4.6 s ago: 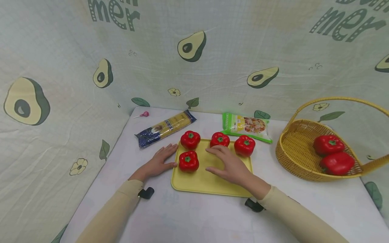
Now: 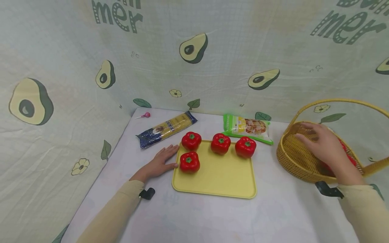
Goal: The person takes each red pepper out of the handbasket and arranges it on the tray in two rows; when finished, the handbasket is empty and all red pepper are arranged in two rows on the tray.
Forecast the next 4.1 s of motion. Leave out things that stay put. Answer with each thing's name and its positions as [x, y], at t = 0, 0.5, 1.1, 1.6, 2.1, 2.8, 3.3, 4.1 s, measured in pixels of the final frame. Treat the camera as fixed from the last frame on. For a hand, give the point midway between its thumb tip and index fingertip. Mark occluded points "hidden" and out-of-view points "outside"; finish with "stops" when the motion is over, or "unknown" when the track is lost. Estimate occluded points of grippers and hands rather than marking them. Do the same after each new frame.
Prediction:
red bell pepper: [328, 147] [328, 147] [328, 147] [327, 147] [324, 147] [312, 145] [308, 144] [306, 143]
right hand: [305, 130] [313, 128] [326, 131] [332, 136] [330, 141] [317, 139] [314, 138] [311, 137]

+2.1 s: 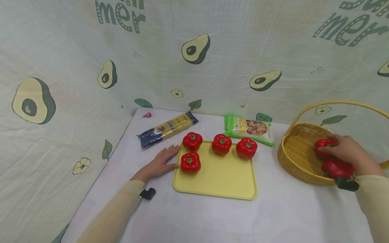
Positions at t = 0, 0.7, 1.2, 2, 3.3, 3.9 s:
red bell pepper: [326, 148] [314, 147] [310, 145] [308, 145] [312, 145] [313, 144]
right hand: [331, 143] [318, 141] [316, 140] [312, 138] [316, 139] [316, 139]

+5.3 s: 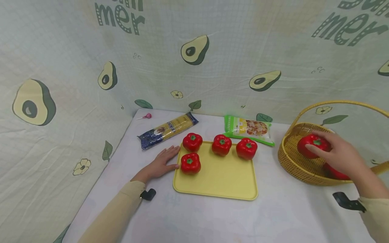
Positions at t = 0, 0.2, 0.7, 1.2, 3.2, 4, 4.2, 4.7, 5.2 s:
red bell pepper: [313, 146] [311, 148] [308, 151] [303, 153] [269, 165] [252, 170] [248, 170] [238, 168] [230, 167]
right hand: [316, 141] [314, 143] [309, 146] [305, 149] [267, 164] [250, 168] [246, 168] [235, 168] [227, 167]

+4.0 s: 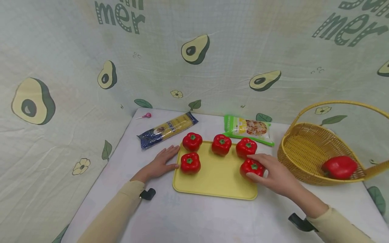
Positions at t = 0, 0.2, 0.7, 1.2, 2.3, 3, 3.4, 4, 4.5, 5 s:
red bell pepper: [252, 169] [248, 169] [238, 168] [230, 167] [219, 166] stops
right hand: [250, 168] [246, 168] [235, 168] [227, 167] [216, 167] [217, 167] [219, 165] [224, 164] [230, 164] [237, 163]

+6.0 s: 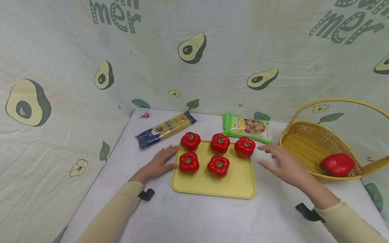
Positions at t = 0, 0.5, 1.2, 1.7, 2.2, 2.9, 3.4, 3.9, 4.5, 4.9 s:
red bell pepper: [337, 165] [337, 165] [337, 165] [337, 165] [337, 165] [337, 165] [337, 165] [319, 154] [310, 150] [308, 147]
right hand: [261, 157] [273, 154] [290, 148] [300, 146] [310, 148] [324, 155] unknown

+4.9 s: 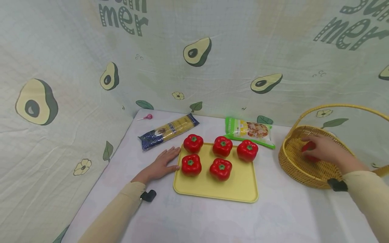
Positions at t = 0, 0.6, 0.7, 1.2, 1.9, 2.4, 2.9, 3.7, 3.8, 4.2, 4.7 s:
red bell pepper: [312, 151] [312, 151] [312, 151] [310, 150] [306, 144] [307, 144] [310, 145] stops
right hand: [308, 148] [315, 151] [316, 151] [312, 149] [307, 139] [309, 140] [309, 140] stops

